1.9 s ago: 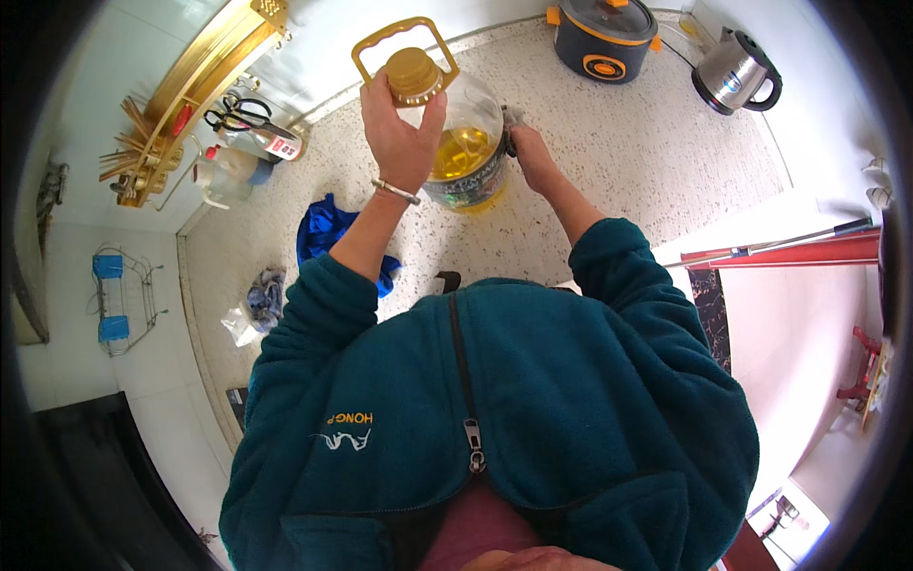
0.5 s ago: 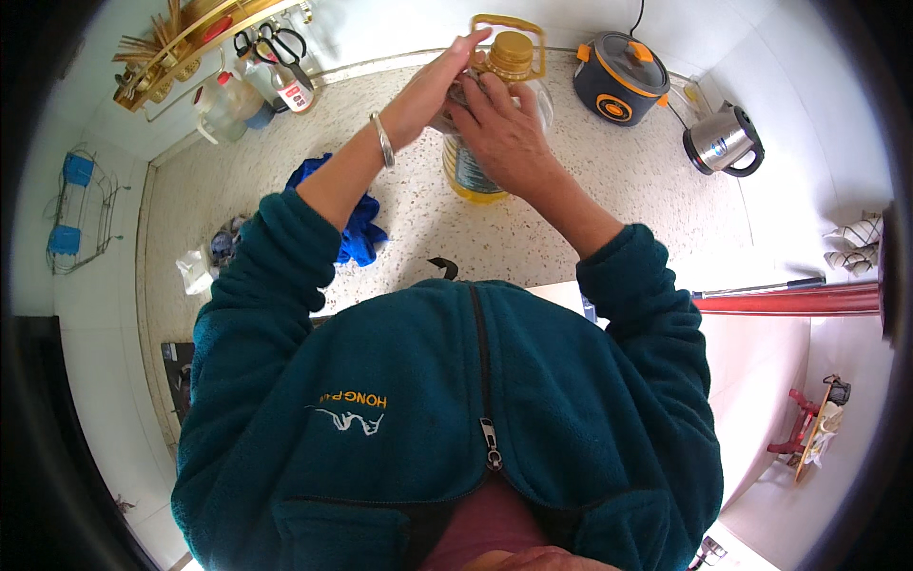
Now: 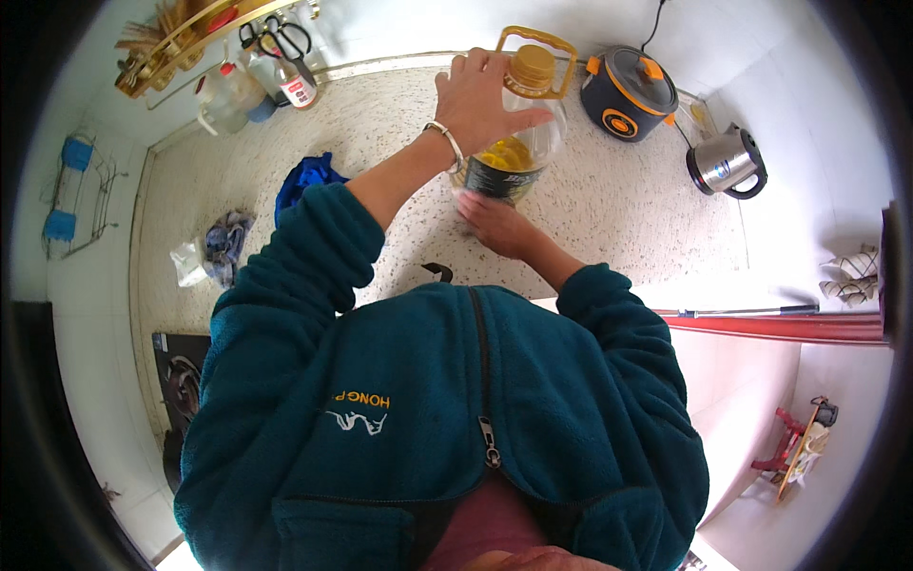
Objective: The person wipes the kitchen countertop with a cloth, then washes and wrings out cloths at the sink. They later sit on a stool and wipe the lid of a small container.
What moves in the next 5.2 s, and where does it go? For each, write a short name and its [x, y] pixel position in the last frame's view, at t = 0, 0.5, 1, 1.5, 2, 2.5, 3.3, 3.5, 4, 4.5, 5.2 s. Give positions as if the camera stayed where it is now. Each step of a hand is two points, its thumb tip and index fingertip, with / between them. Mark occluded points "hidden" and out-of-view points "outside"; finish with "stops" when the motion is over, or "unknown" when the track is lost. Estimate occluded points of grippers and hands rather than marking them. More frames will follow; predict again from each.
large cooking oil bottle: [511, 140] [512, 103] [523, 45] [514, 48] [441, 48] [445, 43] [445, 43] [445, 43] [445, 43] [445, 43] [417, 56]
small beige rag: [459, 186] [570, 235] [572, 238] [570, 240] [570, 242] [576, 239] [353, 232] [349, 231] [319, 234] [435, 209] [435, 209]
bright blue cloth: [308, 188] [308, 188] [308, 188] [308, 188] [308, 188] [308, 188] [246, 259] [224, 276] [252, 271] [261, 270] [251, 268]
left hand: [542, 115]/[504, 65] [550, 45]/[525, 18] [554, 4]/outside [531, 1]/outside outside [451, 161]/[439, 119] [305, 262]/[291, 249] [284, 277]/[269, 272] [271, 288]/[256, 287] stops
right hand: [474, 228]/[465, 208] [570, 257]/[565, 237] [567, 263]/[562, 241] [572, 268]/[567, 243] [573, 268]/[568, 245] [578, 259]/[570, 237] [374, 253]/[343, 232] [365, 241]/[334, 223] [335, 248]/[317, 245] [494, 34]/[504, 22] [422, 5]/outside

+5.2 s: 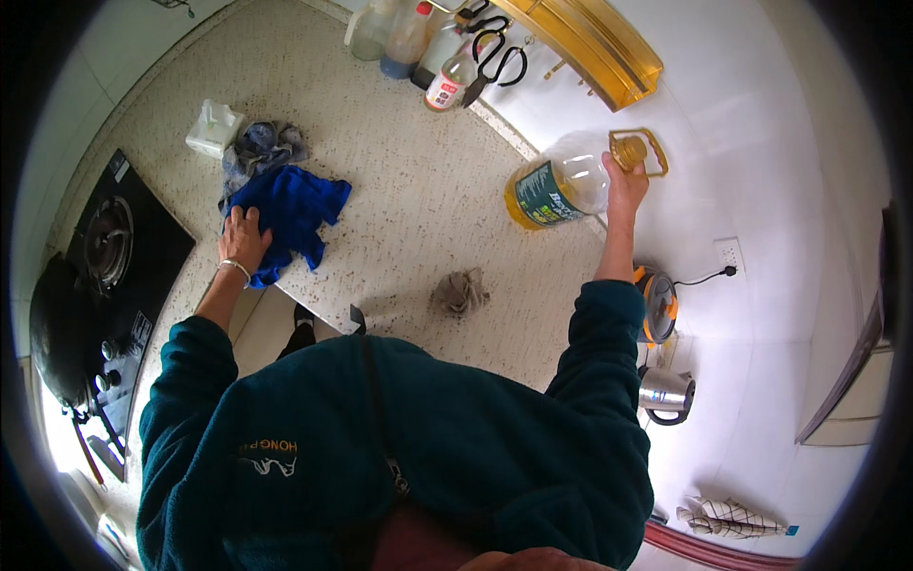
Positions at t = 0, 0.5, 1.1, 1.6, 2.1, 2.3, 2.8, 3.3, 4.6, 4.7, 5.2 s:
large cooking oil bottle: [565, 183] [519, 160] [517, 160] [516, 163] [503, 167] [503, 159] stops
small beige rag: [459, 293] [459, 293] [459, 293] [459, 293] [459, 293] [459, 293] [459, 293] [459, 293] [360, 251] [326, 248] [340, 287]
bright blue cloth: [287, 214] [282, 210] [280, 208] [282, 209] [287, 213] [288, 214] [289, 213] [289, 211] [308, 186] [306, 184] [280, 191]
left hand: [264, 234]/[254, 215] [256, 228]/[246, 212] [254, 224]/[242, 210] [258, 227]/[246, 213] [265, 233]/[254, 212] [269, 233]/[257, 213] [267, 232]/[256, 211] [270, 228]/[258, 208] [310, 198]/[317, 185] [311, 201]/[319, 182] [249, 411]/[247, 402]
right hand: [606, 154]/[619, 145] [551, 121]/[566, 110] [546, 117]/[561, 105] [545, 120]/[561, 108] [545, 126]/[552, 105] [553, 128]/[561, 102] [555, 127]/[563, 99] [560, 167]/[583, 148] [362, 263]/[348, 251] [333, 263]/[317, 252] [358, 302]/[344, 306]

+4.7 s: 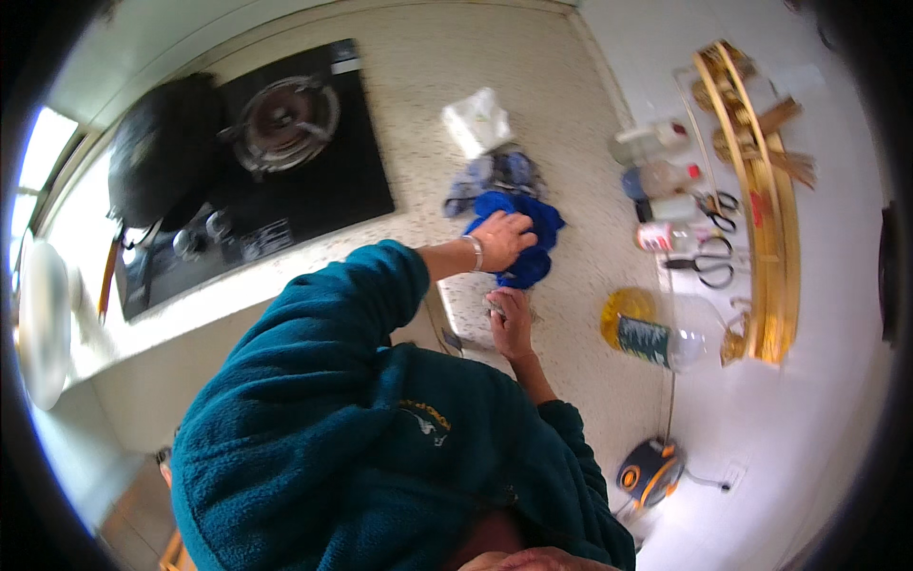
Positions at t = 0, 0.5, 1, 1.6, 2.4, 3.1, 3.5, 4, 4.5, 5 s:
small beige rag: [504, 303] [492, 340] [387, 309] [250, 259] [124, 387] [154, 446] [171, 423] [202, 447] [213, 447] [263, 484]
bright blue cloth: [519, 236] [501, 238] [501, 238] [501, 238] [501, 238] [501, 238] [501, 238] [501, 238] [501, 238] hidden
gray-blue patterned cloth: [494, 177] [494, 177] [494, 177] [494, 177] [494, 177] [494, 177] [494, 177] [494, 177] [490, 165] [543, 195]
left hand: [514, 253]/[532, 244] [320, 366]/[324, 358] [295, 436]/[291, 429] [292, 497]/[294, 496] [250, 475]/[250, 471] [144, 430]/[144, 409] [159, 412]/[160, 403] [184, 432]/[187, 429] [204, 440]/[209, 436] [254, 484]/[261, 481]
right hand: [496, 315]/[492, 298] [491, 356]/[481, 353] [491, 377]/[484, 371] [267, 254]/[257, 236] [126, 359]/[123, 366] [159, 442]/[149, 438] [224, 345]/[221, 336] [484, 228]/[509, 207] [493, 167]/[502, 150] [355, 194]/[361, 154]

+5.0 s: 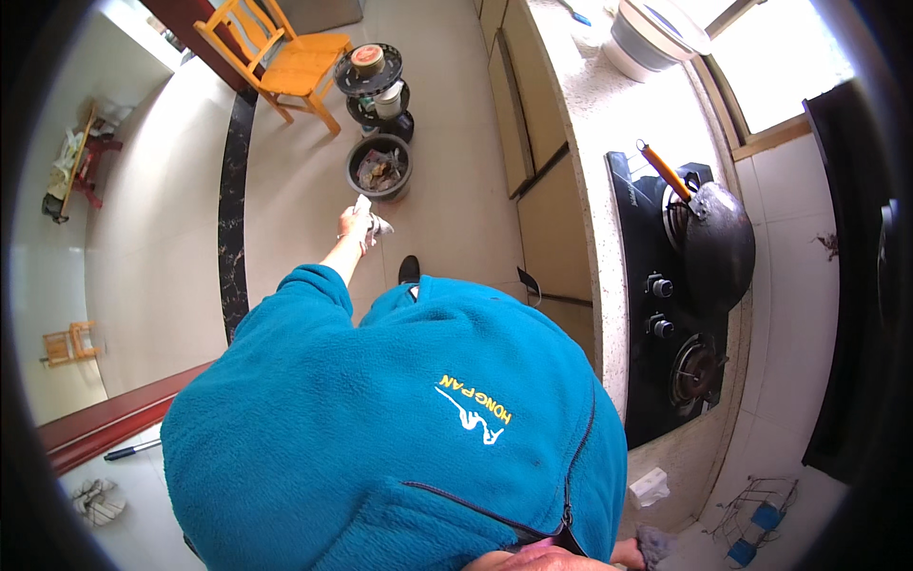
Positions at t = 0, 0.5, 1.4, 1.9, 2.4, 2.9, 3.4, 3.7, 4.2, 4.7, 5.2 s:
small beige rag: [371, 220] [357, 196] [354, 119] [386, 44] [384, 4] outside outside outside stops
gray-blue patterned cloth: [652, 545] [623, 174] [539, 32] outside outside outside outside outside outside outside outside
left hand: [368, 201]/[367, 210] [341, 176]/[354, 185] [340, 107]/[346, 107] [379, 34]/[380, 35] outside outside outside outside outside outside outside
right hand: [656, 435]/[670, 434] [657, 170]/[650, 140] [562, 18]/[545, 17] outside outside outside outside outside outside outside outside

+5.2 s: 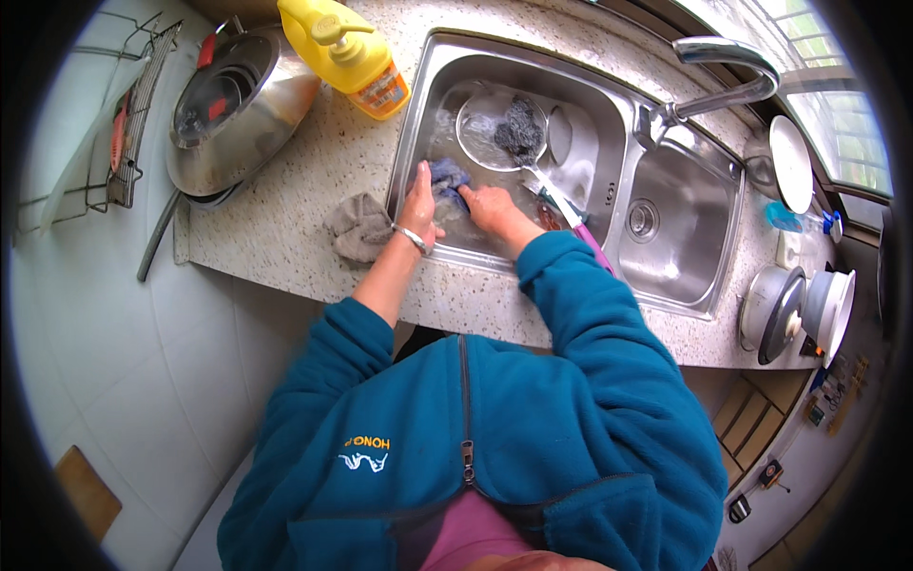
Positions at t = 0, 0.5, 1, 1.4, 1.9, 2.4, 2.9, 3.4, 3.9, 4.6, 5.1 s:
gray-blue patterned cloth: [448, 184] [447, 208] [467, 198] [453, 202] [456, 170] [449, 198] [451, 199] [457, 196] [450, 202] [445, 199] [439, 195]
left hand: [422, 162]/[421, 167] [453, 178]/[459, 189] [439, 163]/[450, 171] [433, 162]/[439, 182] [454, 169]/[466, 171] [423, 163]/[415, 180] [458, 174]/[469, 163] [437, 166]/[419, 159] [443, 166]/[461, 171] [424, 184]/[425, 177] [438, 156]/[456, 166]
right hand: [477, 207]/[465, 192] [444, 239]/[432, 216] [489, 175]/[495, 177] [466, 204]/[465, 201] [457, 187]/[470, 187] [480, 209]/[477, 204] [442, 226]/[456, 217] [492, 194]/[491, 189] [464, 227]/[458, 222] [474, 194]/[474, 191] [422, 203]/[417, 192]

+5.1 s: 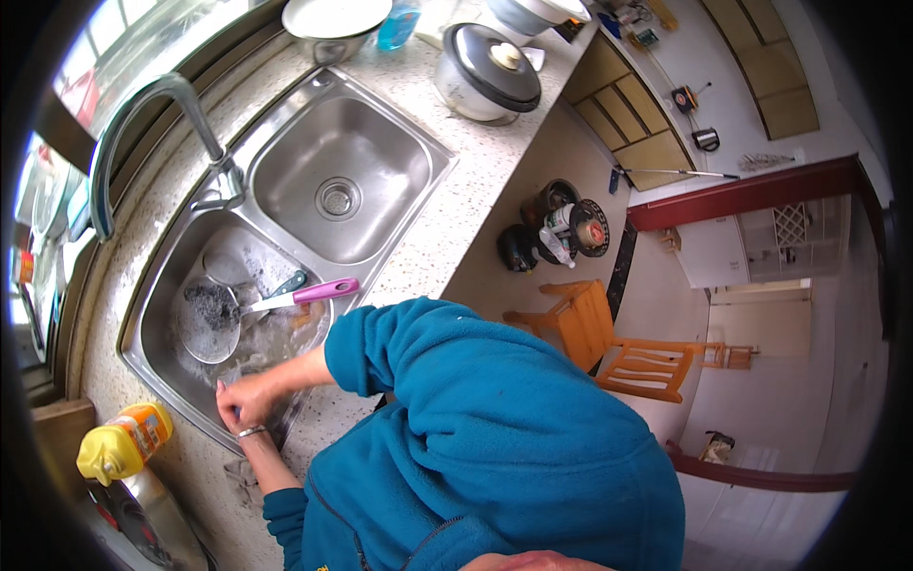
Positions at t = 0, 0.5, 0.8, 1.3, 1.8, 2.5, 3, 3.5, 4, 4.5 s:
gray-blue patterned cloth: [246, 400] [237, 409] [251, 388] [238, 407] [250, 400] [254, 392] [224, 385] [261, 382] [235, 410] [253, 379]
left hand: [218, 384]/[230, 370] [203, 382]/[214, 369] [209, 399]/[219, 397] [218, 381]/[236, 367] [213, 386]/[219, 369] [227, 384]/[240, 372] [228, 385]/[231, 374] [226, 398]/[227, 402] [228, 388]/[226, 366] [222, 397]/[219, 397]
right hand: [245, 422]/[236, 421] [208, 402]/[216, 397] [252, 360]/[253, 354] [246, 420]/[237, 413] [217, 385]/[219, 378] [264, 396]/[257, 393] [236, 413]/[240, 403] [277, 358]/[274, 357] [252, 442]/[249, 430] [261, 344]/[252, 335]

